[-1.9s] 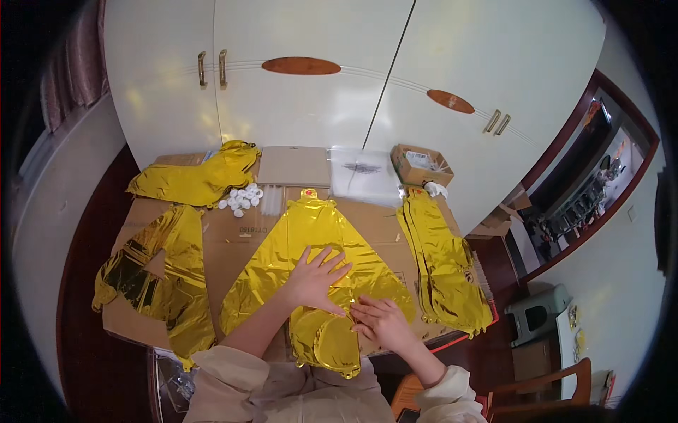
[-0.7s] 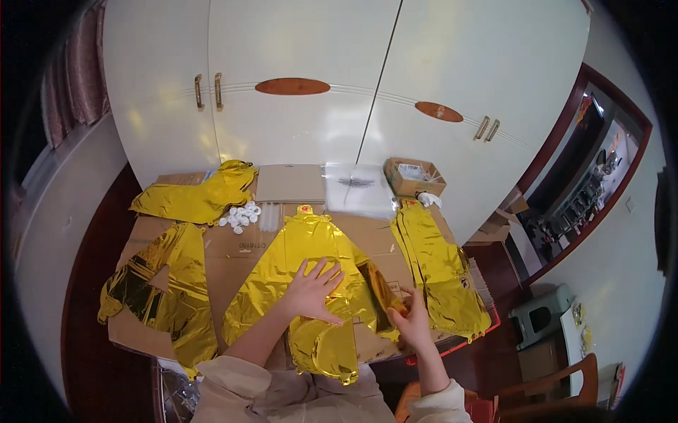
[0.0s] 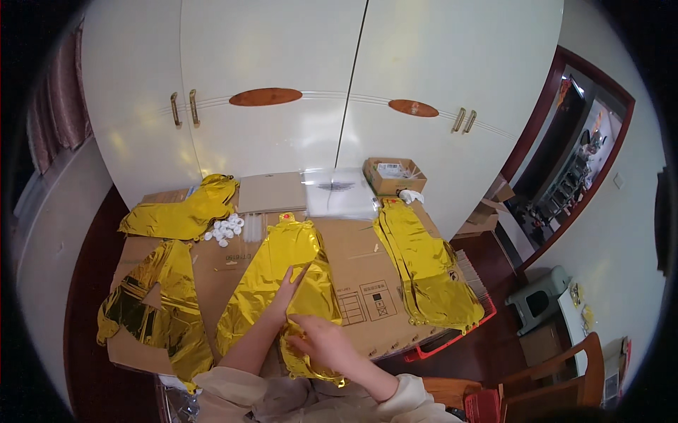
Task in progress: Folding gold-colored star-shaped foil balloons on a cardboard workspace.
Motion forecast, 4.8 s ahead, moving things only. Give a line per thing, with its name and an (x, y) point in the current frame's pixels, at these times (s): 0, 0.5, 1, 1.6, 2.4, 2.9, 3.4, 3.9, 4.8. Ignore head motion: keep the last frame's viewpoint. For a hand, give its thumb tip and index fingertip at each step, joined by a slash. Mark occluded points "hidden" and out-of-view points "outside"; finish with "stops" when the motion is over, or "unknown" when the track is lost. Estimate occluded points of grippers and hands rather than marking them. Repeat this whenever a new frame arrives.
left hand: (311, 292)/(318, 272) (310, 298)/(321, 276) (315, 290)/(315, 268) (307, 275)/(306, 263) (320, 280)/(320, 262) (317, 270)/(315, 249) (316, 244)/(307, 245) (316, 239)/(312, 239) (317, 260)/(319, 246)
right hand: (305, 332)/(297, 317) (341, 292)/(336, 275) (322, 280)/(325, 254) (325, 296)/(324, 273) (319, 299)/(319, 275) stops

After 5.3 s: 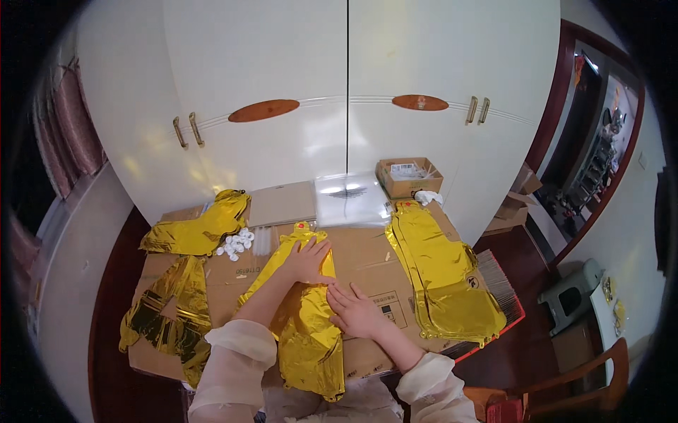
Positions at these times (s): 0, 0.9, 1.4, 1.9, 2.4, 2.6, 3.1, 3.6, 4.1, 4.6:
gold foil balloon: (303, 309) (309, 310) (310, 310) (309, 310) (312, 309) (312, 308) (310, 309) (312, 304) stops
left hand: (334, 284)/(327, 242) (339, 270)/(329, 241) (334, 251)/(322, 231) unknown
right hand: (332, 319)/(329, 293) (350, 351)/(339, 333) (350, 350)/(340, 333) (357, 338)/(349, 320) (346, 330)/(340, 313) (347, 330)/(341, 315) (352, 322)/(348, 315) (338, 275)/(342, 257) (335, 272)/(340, 257) unknown

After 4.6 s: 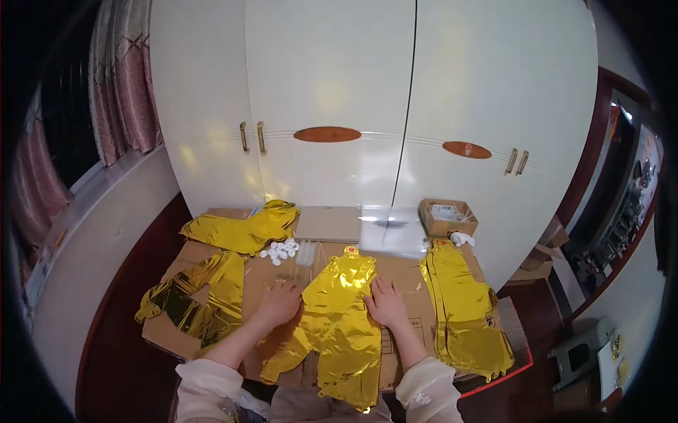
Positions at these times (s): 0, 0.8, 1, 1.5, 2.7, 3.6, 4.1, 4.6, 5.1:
gold foil balloon: (342, 319) (339, 319) (338, 319) (336, 325) (356, 327) stops
left hand: (298, 301)/(298, 290) (309, 259)/(308, 259) (309, 259)/(308, 256) (279, 350)/(258, 323) (365, 361)/(354, 358) (323, 306)/(323, 288) (328, 320)/(316, 296) (352, 392)/(346, 356) (357, 393)/(348, 365)

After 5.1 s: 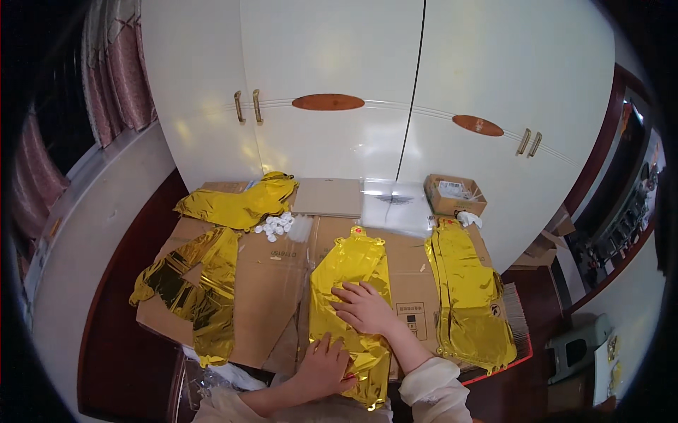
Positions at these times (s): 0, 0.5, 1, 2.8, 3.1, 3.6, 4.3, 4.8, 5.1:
left hand: (353, 381)/(344, 351) (339, 358)/(337, 351) (365, 360)/(361, 352) (333, 301)/(333, 268) (332, 306)/(335, 266) unknown
right hand: (340, 315)/(332, 304) (341, 316)/(338, 308) (346, 305)/(344, 301) (351, 305)/(360, 305) (353, 305)/(363, 304) (355, 303)/(365, 301) (357, 304)/(365, 300) (346, 309)/(344, 299) (344, 310)/(344, 301)

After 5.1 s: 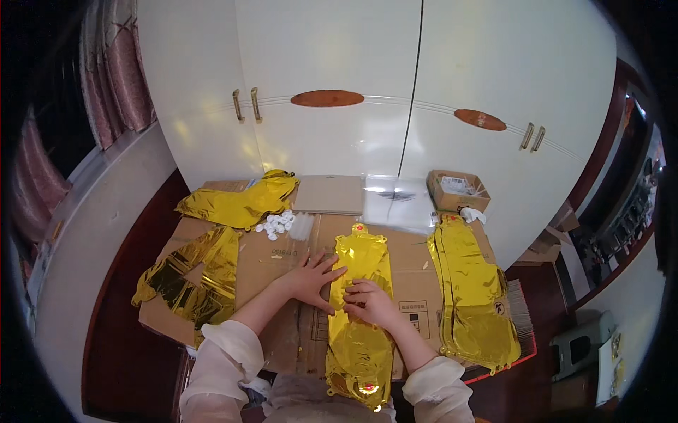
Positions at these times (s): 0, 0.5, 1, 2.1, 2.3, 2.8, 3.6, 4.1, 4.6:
right hand: (346, 309)/(347, 299) (344, 312)/(346, 299) (344, 315)/(347, 303) (334, 339)/(330, 333) (333, 344)/(331, 336) (328, 356)/(330, 350) (327, 356)/(324, 348) (331, 353)/(327, 345) (360, 338)/(357, 316)

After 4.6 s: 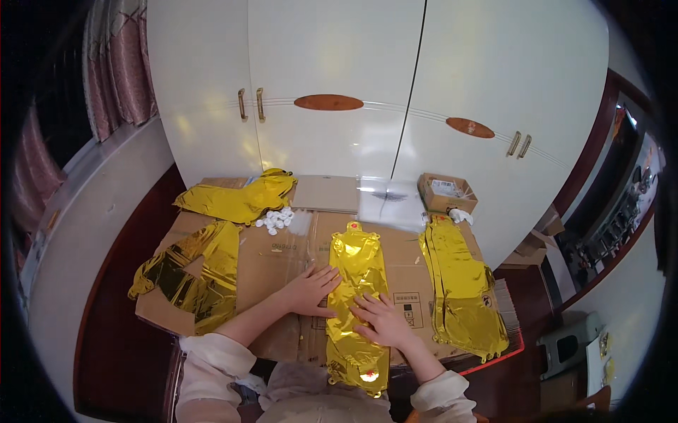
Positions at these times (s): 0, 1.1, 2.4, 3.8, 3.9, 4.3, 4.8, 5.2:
left hand: (333, 316)/(338, 276) (332, 310)/(340, 268) (324, 269)/(327, 258) (328, 295)/(330, 248) (327, 295)/(330, 248) (330, 299)/(332, 249) (335, 265)/(326, 233) (333, 248)/(323, 222)
right hand: (357, 329)/(353, 308) (356, 331)/(352, 315) (356, 332)/(353, 316) (341, 321)/(332, 305) (341, 327)/(331, 312) (339, 343)/(329, 331) stops

